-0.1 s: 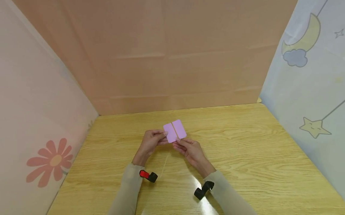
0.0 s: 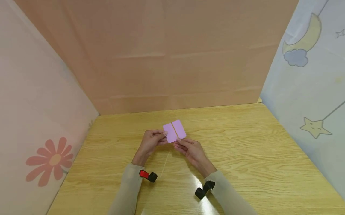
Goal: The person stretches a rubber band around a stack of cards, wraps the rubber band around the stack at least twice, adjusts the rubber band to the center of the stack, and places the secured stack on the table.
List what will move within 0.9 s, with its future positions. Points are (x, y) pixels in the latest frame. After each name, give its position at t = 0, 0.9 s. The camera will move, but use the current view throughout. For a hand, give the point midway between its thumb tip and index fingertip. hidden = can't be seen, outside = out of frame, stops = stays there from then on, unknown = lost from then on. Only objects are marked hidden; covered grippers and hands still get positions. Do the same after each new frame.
right hand: (180, 141) (186, 135)

